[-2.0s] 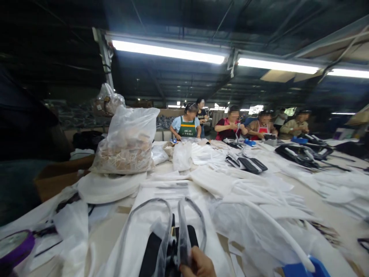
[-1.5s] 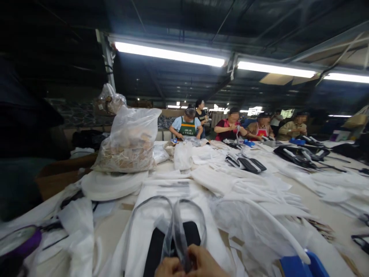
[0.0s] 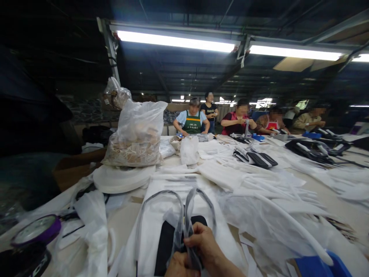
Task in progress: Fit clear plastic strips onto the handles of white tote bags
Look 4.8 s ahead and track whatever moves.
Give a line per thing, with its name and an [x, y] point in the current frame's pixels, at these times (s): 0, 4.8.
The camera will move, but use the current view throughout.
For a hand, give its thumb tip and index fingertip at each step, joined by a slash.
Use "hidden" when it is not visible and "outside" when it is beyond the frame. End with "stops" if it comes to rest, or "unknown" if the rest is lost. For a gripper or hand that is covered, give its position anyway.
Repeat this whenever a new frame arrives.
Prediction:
clear plastic strap sleeve: [189, 223] [192, 180]
right hand: [186, 242]/[193, 238] [203, 146]/[197, 142]

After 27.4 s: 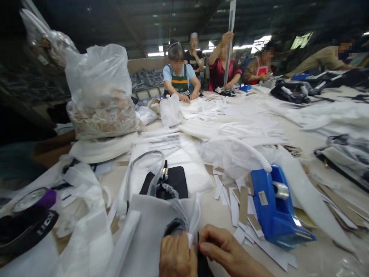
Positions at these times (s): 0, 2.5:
black bag with long strap: [193, 258] outside
white wrapping sheet: [151, 227] [141, 244]
left hand: [188, 241]/[190, 238] [113, 267]/[119, 256]

